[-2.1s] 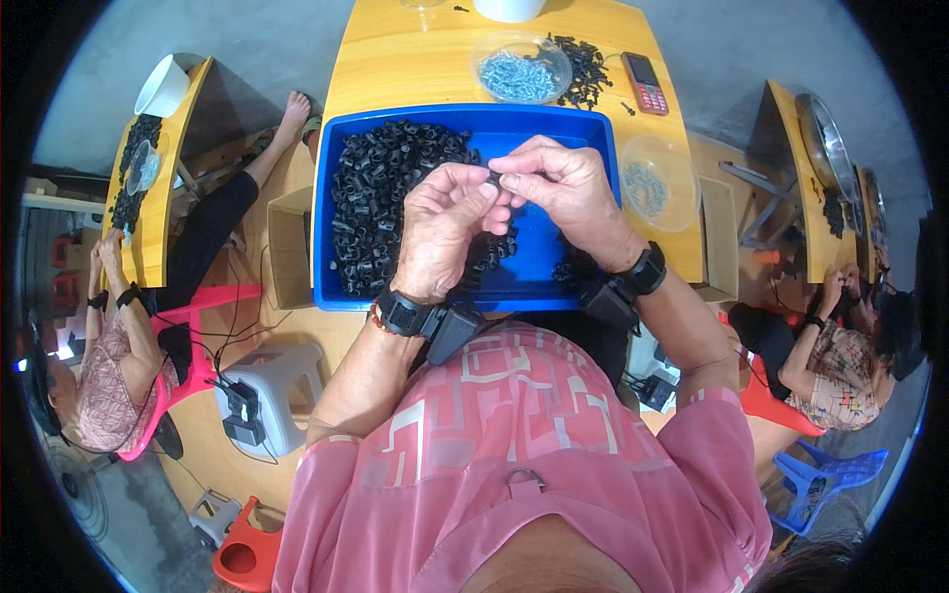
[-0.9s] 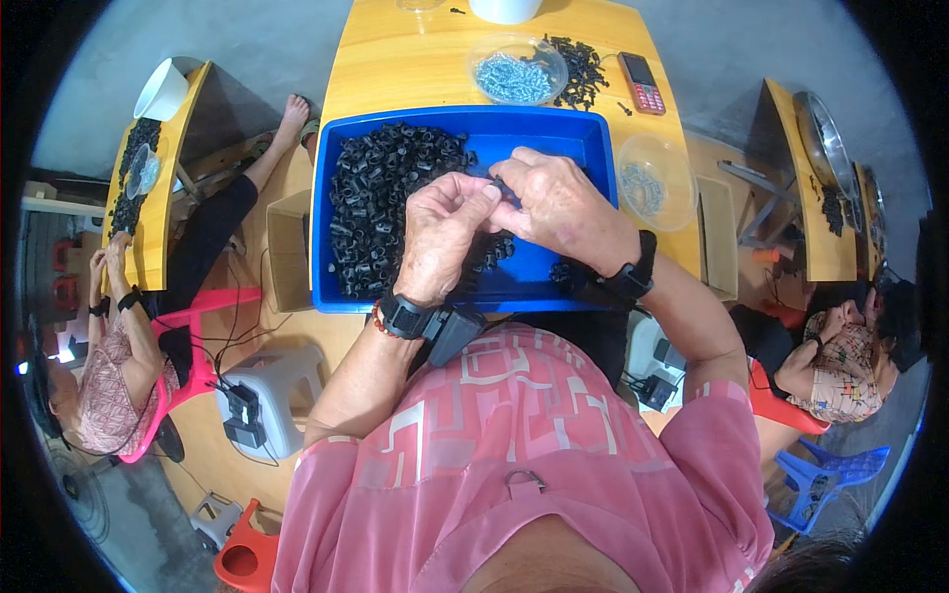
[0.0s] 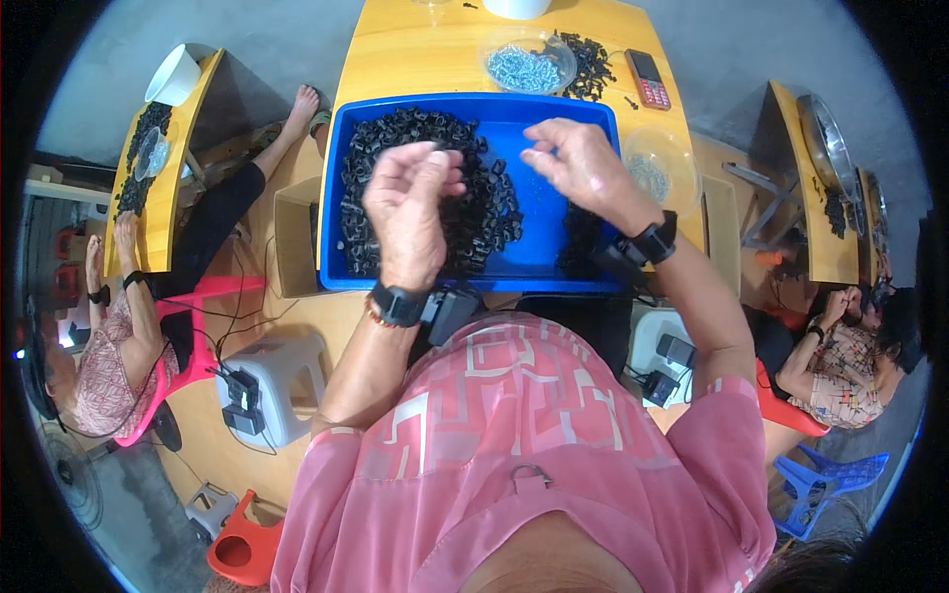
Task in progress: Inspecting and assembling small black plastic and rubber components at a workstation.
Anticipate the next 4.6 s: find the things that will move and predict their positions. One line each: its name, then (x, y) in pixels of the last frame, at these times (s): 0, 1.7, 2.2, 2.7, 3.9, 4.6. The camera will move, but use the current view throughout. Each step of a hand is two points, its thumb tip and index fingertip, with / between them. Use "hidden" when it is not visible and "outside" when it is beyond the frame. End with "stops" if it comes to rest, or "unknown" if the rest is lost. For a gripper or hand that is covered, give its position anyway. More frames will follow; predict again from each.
left hand: (433, 156)/(428, 147) (531, 191)/(531, 183) (524, 184)/(529, 180) stops
right hand: (528, 160)/(531, 141) (586, 193)/(584, 185) (645, 182)/(643, 179) (649, 175)/(647, 167) (601, 159)/(588, 145) (586, 160)/(577, 151)

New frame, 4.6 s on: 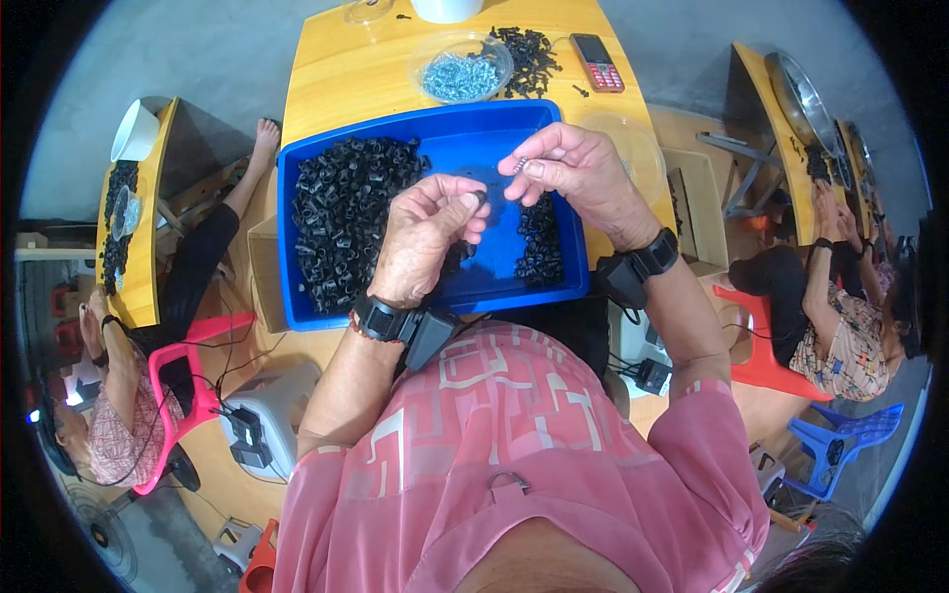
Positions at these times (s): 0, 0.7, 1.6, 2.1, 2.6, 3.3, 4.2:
small black plastic clip: (480, 197) (480, 193) (476, 191) (475, 188) (364, 163) (399, 170) (417, 174)
small silver screw: (520, 163) (499, 181) (484, 187) hidden hidden hidden (434, 170)
left hand: (473, 195)/(479, 191) (475, 196)/(480, 188) (463, 190)/(473, 185) (466, 191)/(473, 183) (359, 169)/(367, 159) (389, 172)/(399, 165) (408, 178)/(420, 169)
right hand: (528, 165)/(518, 156) (510, 185)/(507, 171) (495, 185)/(478, 162) (494, 187)/(484, 168) (480, 185)/(471, 177) (524, 193)/(521, 188) (455, 172)/(455, 166)

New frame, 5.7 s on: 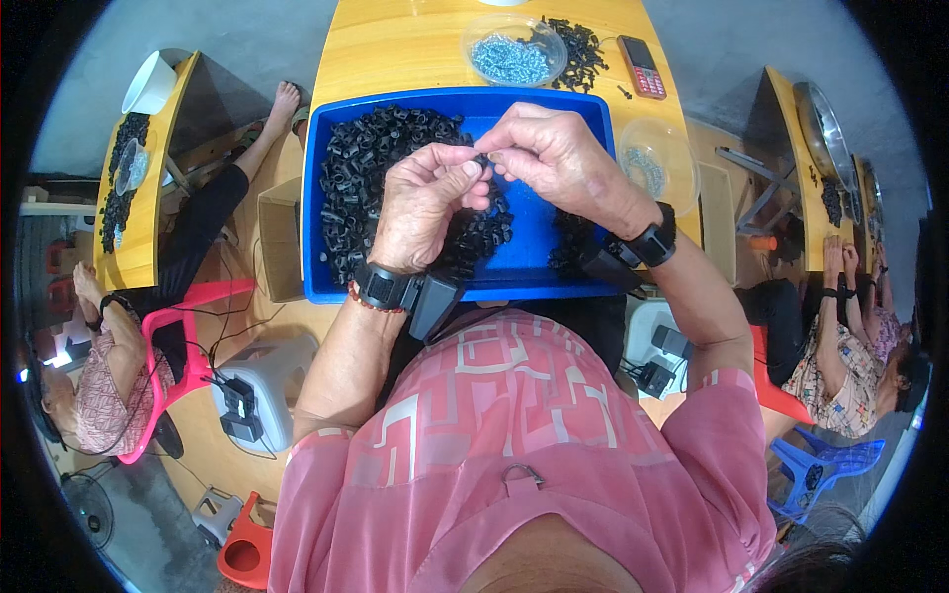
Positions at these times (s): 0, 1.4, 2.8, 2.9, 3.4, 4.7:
left hand: (470, 163)/(477, 154) (470, 160)/(473, 160) (477, 169)/(482, 176) (482, 171)/(487, 176) (467, 155)/(469, 158) (424, 187)/(422, 159)
right hand: (498, 160)/(487, 153) (495, 159)/(485, 144) (479, 194)/(498, 177) (485, 197)/(501, 180) (479, 184)/(486, 157) (536, 168)/(520, 163)

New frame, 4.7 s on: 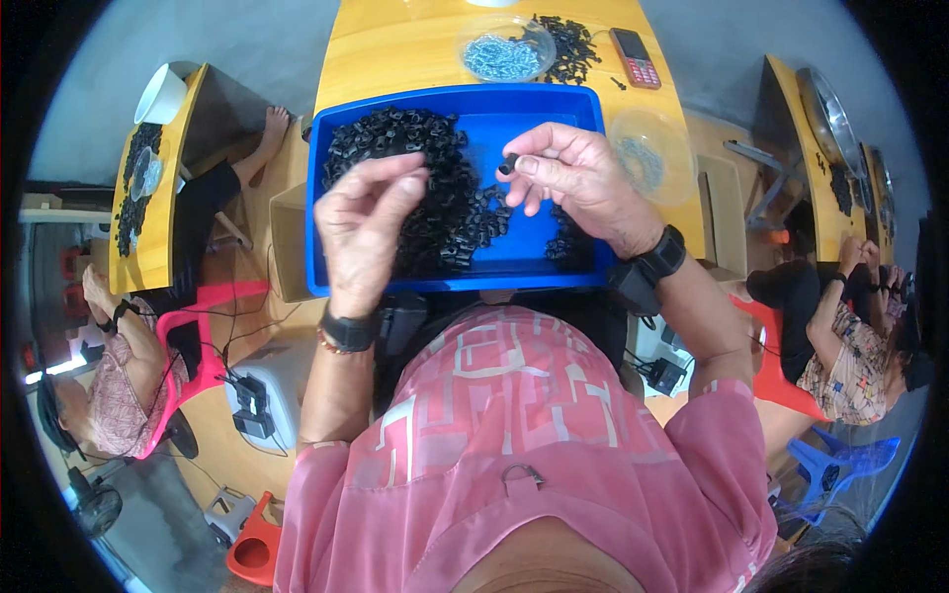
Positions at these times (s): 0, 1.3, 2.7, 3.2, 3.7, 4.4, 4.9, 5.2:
left hand: (415, 182)/(413, 157) (503, 158)/(503, 156) (517, 165)/(517, 155) (517, 166)/(517, 155) (516, 163)/(514, 154) (515, 167)/(511, 157) (520, 167)/(516, 160) (517, 170)/(516, 163)
right hand: (521, 159)/(508, 156) (637, 176)/(634, 168) (547, 147)/(545, 138) (541, 154)/(529, 123) (536, 151)/(526, 142) (530, 157)/(523, 149) (541, 162)/(526, 153) (540, 171)/(527, 160)

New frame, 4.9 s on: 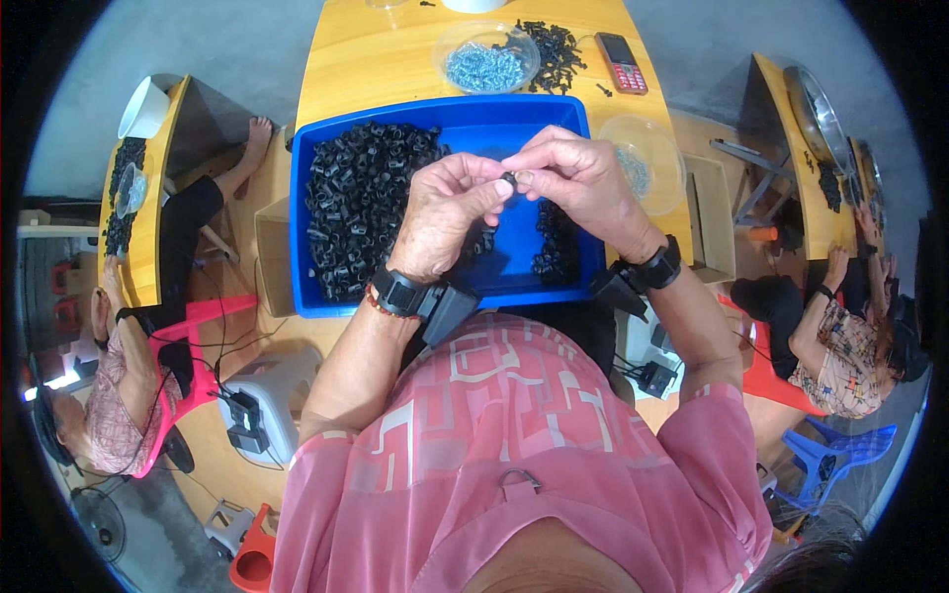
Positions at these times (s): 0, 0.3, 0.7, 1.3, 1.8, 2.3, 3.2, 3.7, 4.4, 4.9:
small black plastic clip: (509, 179) (505, 181) (494, 164) (493, 166) (497, 169) (499, 170) (496, 169) (502, 173) (501, 172) (509, 175)
left hand: (504, 182)/(500, 175) (502, 185)/(500, 177) (496, 171)/(495, 156) (495, 172)/(496, 155) (497, 179)/(495, 165) (497, 181)/(493, 169) (492, 173)/(492, 168) (498, 178)/(498, 182) (498, 182)/(498, 188) (504, 188)/(505, 192)
right hand: (525, 176)/(511, 168) (525, 185)/(511, 175) (542, 167)/(525, 154) (546, 205)/(535, 201) (514, 159)/(504, 144) (513, 168)/(505, 155) (509, 172)/(500, 161) (500, 205)/(516, 178) (500, 198)/(518, 181) (509, 203)/(529, 186)

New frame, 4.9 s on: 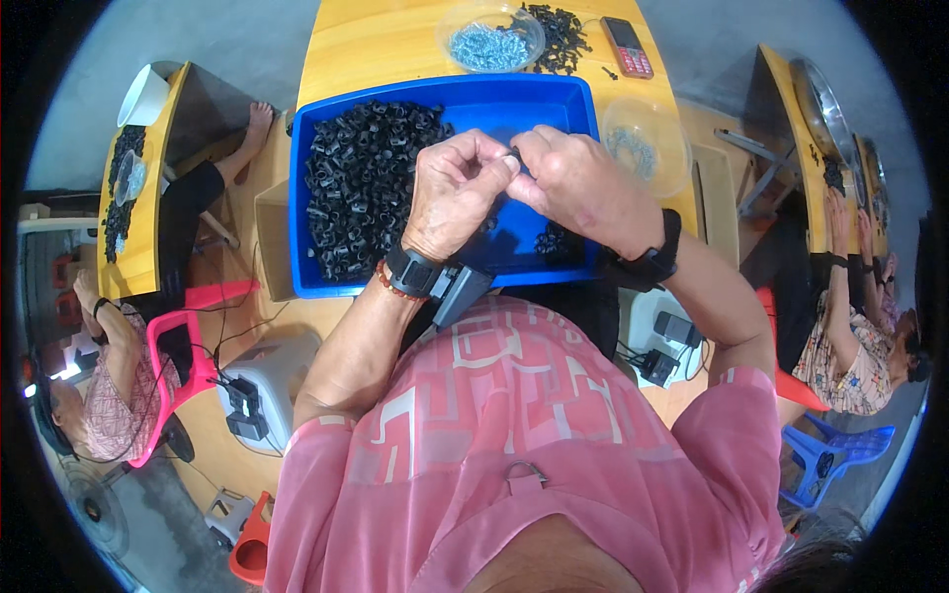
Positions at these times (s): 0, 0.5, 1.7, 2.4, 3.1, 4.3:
small black plastic clip: hidden hidden (482, 188) (504, 178) (503, 149) (510, 159)
left hand: (510, 165)/(511, 169) (506, 167)/(507, 169) (233, 226)/(233, 227) (496, 187)/(496, 174) (495, 143)/(505, 137) (502, 158)/(511, 151)
right hand: (515, 180)/(536, 164) (510, 185)/(528, 167) (496, 189)/(497, 179) (516, 185)/(518, 178) (640, 151)/(634, 146) (623, 135)/(615, 128)

